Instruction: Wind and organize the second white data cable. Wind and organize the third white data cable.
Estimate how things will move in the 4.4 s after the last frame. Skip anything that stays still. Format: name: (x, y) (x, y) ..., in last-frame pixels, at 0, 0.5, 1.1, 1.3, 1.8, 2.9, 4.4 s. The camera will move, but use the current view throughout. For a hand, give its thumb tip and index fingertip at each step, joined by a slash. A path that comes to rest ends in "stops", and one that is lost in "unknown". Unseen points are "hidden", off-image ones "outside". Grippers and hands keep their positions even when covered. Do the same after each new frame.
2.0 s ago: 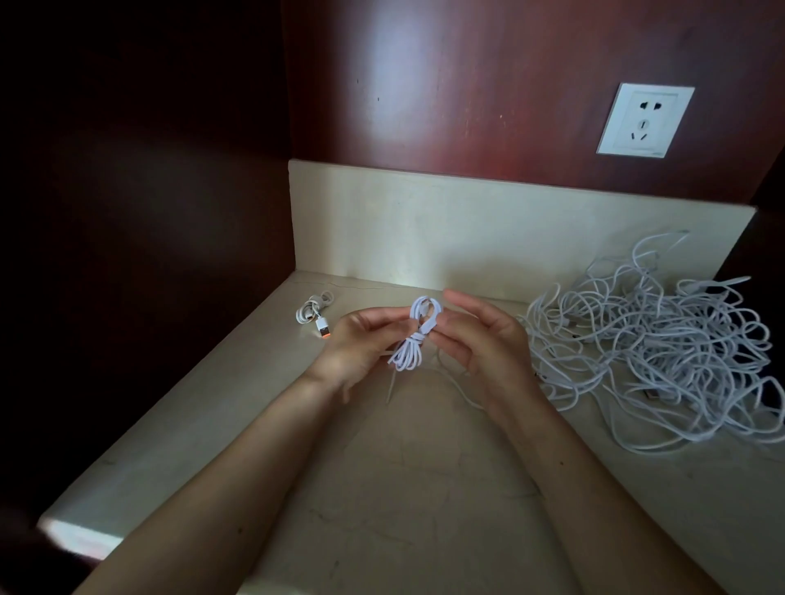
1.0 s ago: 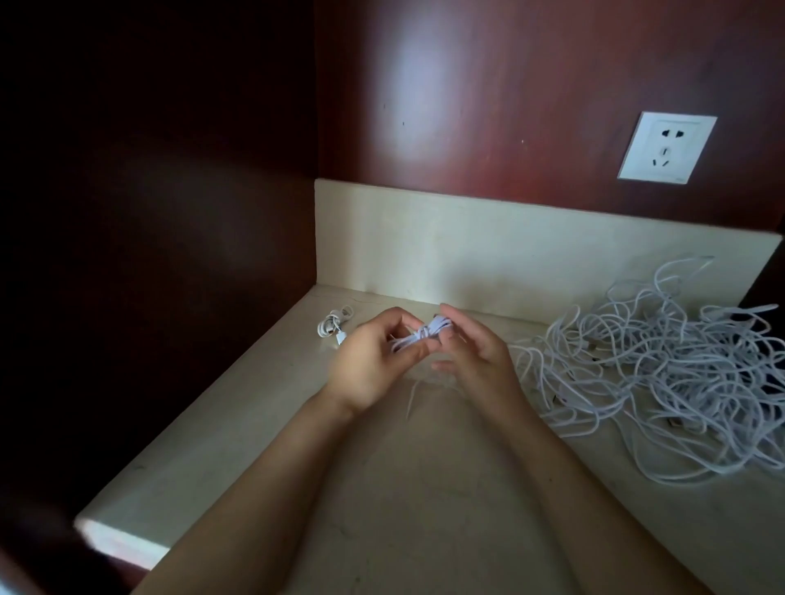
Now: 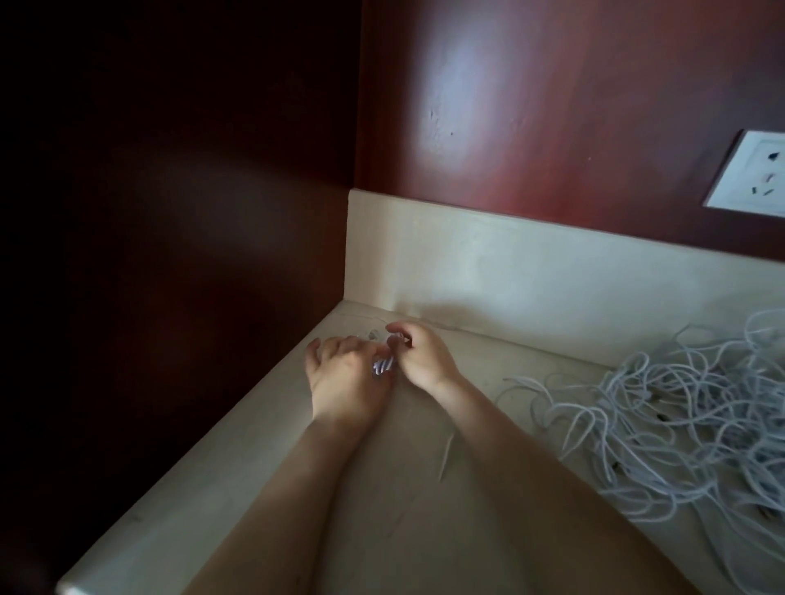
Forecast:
off-white USB data cable: (449, 444) (525, 481) (508, 418) (515, 403) (523, 412) (449, 441) (425, 433)
left hand: (389, 357)/(389, 349) (490, 420)/(459, 423) (458, 385)/(478, 408) (461, 395)/(489, 408) (512, 405)/(509, 446) (421, 359)/(447, 374) (385, 328)/(402, 356)
right hand: (392, 339)/(387, 330) (498, 409)/(477, 399) (500, 418)/(508, 446) (525, 410)/(509, 418) (538, 412)/(520, 389) (508, 435)/(497, 447) (464, 463)/(463, 462)

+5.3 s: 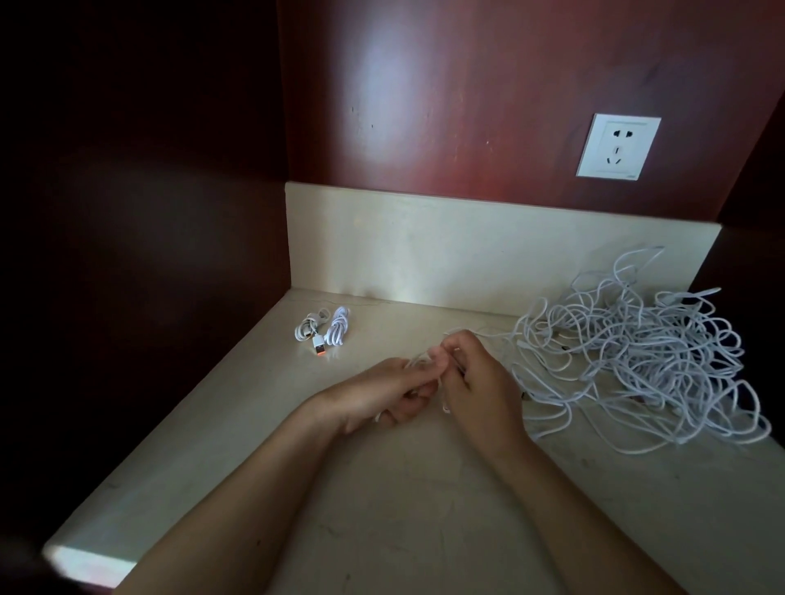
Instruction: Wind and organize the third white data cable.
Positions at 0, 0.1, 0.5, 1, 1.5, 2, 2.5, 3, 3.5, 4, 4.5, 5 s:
off-white USB data cable: (429, 362) (427, 359) (390, 338) (356, 380) (438, 373) (389, 326) (352, 364) (387, 357) (412, 348) (421, 377) (429, 365) (423, 363)
left hand: (445, 341)/(417, 389) (440, 340)/(417, 382) (379, 307)/(412, 329) (330, 297)/(342, 333) (447, 341)/(420, 393) (369, 299)/(402, 314) (302, 287)/(322, 314) (390, 311)/(406, 341) (402, 325)/(421, 350) (424, 407)/(445, 393) (435, 373)/(428, 373) (422, 331)/(402, 355)
right hand: (433, 350)/(441, 361) (440, 347)/(438, 355) (424, 362)/(428, 374) (399, 396)/(402, 403) (434, 360)/(432, 360) (428, 366)/(428, 371) (414, 386)/(458, 409) (406, 380)/(406, 377) (440, 375)/(433, 350) (426, 363)/(415, 355) (437, 347)/(439, 350) (434, 347)/(432, 349)

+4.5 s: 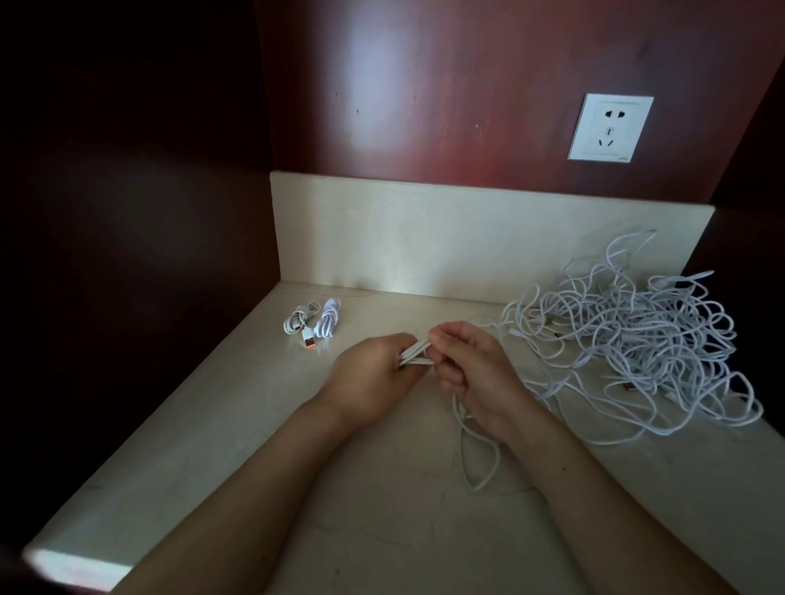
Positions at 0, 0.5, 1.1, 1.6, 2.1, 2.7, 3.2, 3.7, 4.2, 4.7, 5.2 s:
off-white USB data cable: (420, 356) (414, 353) (411, 350) (396, 355) (423, 361) (441, 351) (440, 360) (422, 327) (442, 365) (413, 342) (444, 364)
left hand: (426, 364)/(419, 364) (412, 321)/(391, 347) (407, 313)/(397, 345) (398, 316)/(381, 340) (427, 326)/(400, 355) (423, 354)/(428, 348) (421, 362)/(424, 352) (405, 330)/(409, 324) (428, 363)/(435, 355) (404, 341)/(403, 342) (426, 361)/(434, 355)
right hand: (428, 337)/(429, 340) (425, 337)/(422, 340) (425, 342)/(416, 346) (390, 389)/(394, 406) (422, 331)/(428, 349) (441, 322)/(444, 334) (436, 339)/(438, 359) (425, 348)/(402, 365) (463, 322)/(453, 341) (421, 366)/(414, 379) (453, 332)/(445, 349)

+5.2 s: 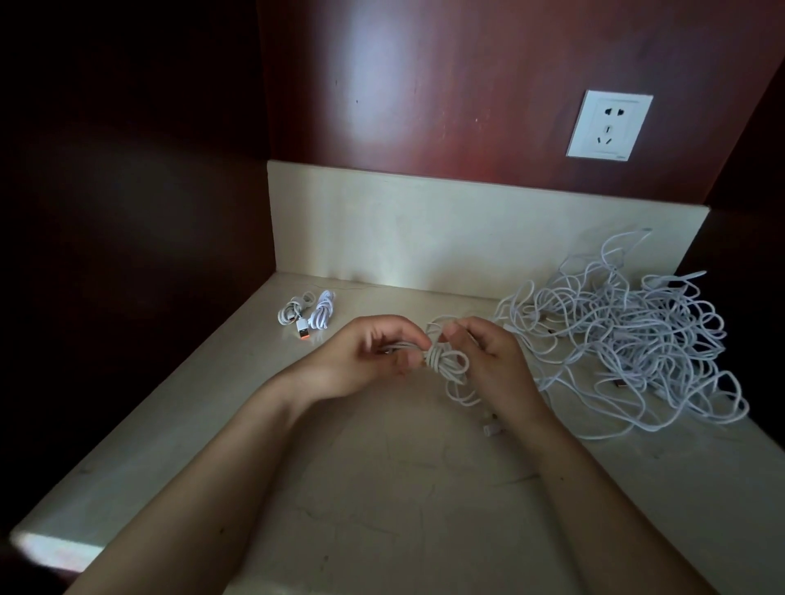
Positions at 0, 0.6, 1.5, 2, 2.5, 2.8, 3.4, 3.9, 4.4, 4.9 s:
off-white USB data cable: (438, 358) (411, 328) (419, 322) (416, 358) (435, 357) (434, 348) (430, 343) (426, 348) (423, 346) (412, 339)
left hand: (419, 355)/(428, 349) (401, 327)/(397, 321) (402, 331)/(395, 311) (407, 361)/(422, 339) (421, 363)/(427, 327) (421, 323)/(421, 346) (417, 339)/(424, 330) (410, 324)/(425, 312) (406, 321)/(416, 313) (400, 318)/(408, 312)
right hand: (447, 327)/(439, 343) (403, 360)/(417, 384) (423, 350)/(415, 360) (420, 345)/(427, 347) (440, 330)/(450, 326) (444, 324)/(456, 310) (437, 322)/(449, 302) (438, 325)/(451, 312) (437, 327)/(441, 312) (425, 337)/(418, 334)

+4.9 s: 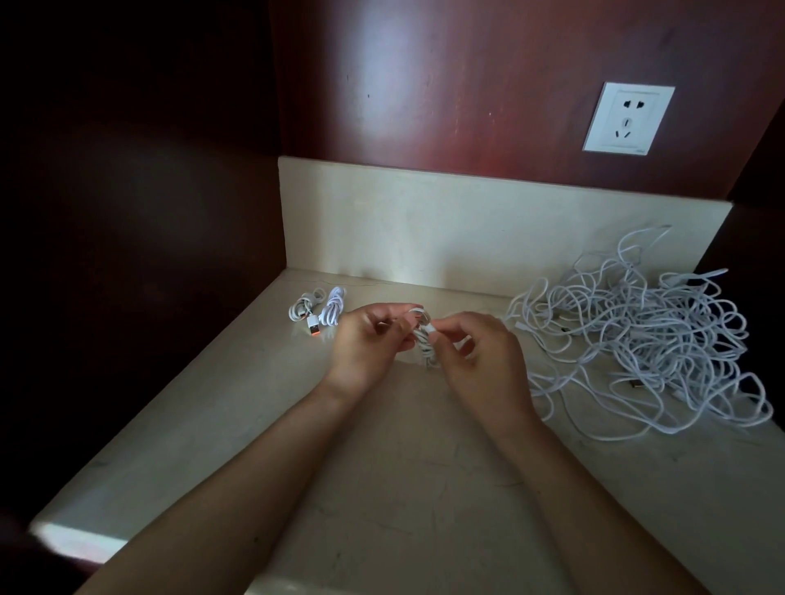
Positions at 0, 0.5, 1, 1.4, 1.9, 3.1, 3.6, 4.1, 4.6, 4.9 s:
off-white USB data cable: (423, 336) (417, 334) (417, 339) (442, 361) (427, 341) (421, 318) (430, 328) (427, 334) (427, 345) (430, 351)
left hand: (411, 315)/(419, 309) (402, 312)/(413, 311) (400, 309)/(410, 315) (435, 327)/(447, 332) (408, 313)/(419, 320) (411, 308)/(413, 301) (422, 313)/(433, 298) (418, 315)/(431, 313) (426, 328)/(436, 321) (423, 328)/(438, 315)
right hand: (437, 334)/(429, 331) (437, 343)/(426, 339) (439, 338)/(426, 328) (467, 310)/(460, 313) (482, 303)/(475, 306) (435, 322)/(431, 324) (434, 325)/(439, 322) (436, 338)/(437, 336) (435, 349)/(433, 351) (437, 351)/(433, 351)

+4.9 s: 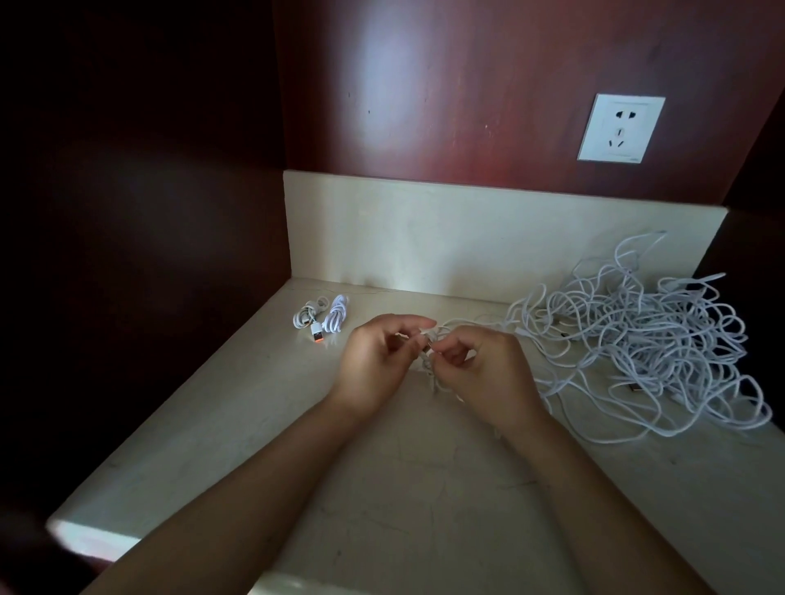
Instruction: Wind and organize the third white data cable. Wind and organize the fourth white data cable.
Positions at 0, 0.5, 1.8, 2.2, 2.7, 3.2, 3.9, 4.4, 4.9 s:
off-white USB data cable: (429, 356) (435, 360) (433, 339) (426, 342) (390, 316) (360, 312) stops
white data cable: (542, 388) (542, 388) (542, 388) (542, 388) (542, 388) (542, 388) (542, 388) (512, 394) (511, 369)
left hand: (423, 334)/(437, 320) (422, 339)/(443, 317) (440, 348)/(448, 315) (432, 340)/(446, 320) (402, 324)/(381, 301) (365, 325)/(372, 308) (420, 347)/(422, 324) (528, 448)/(513, 423) (491, 347)/(492, 352)
right hand: (437, 356)/(432, 356) (436, 357)/(430, 354) (443, 337)/(447, 321) (438, 339)/(438, 328) (397, 299)/(389, 300) (361, 302)/(359, 311) (439, 320)/(428, 316) (535, 403)/(510, 375) (535, 354)/(522, 354)

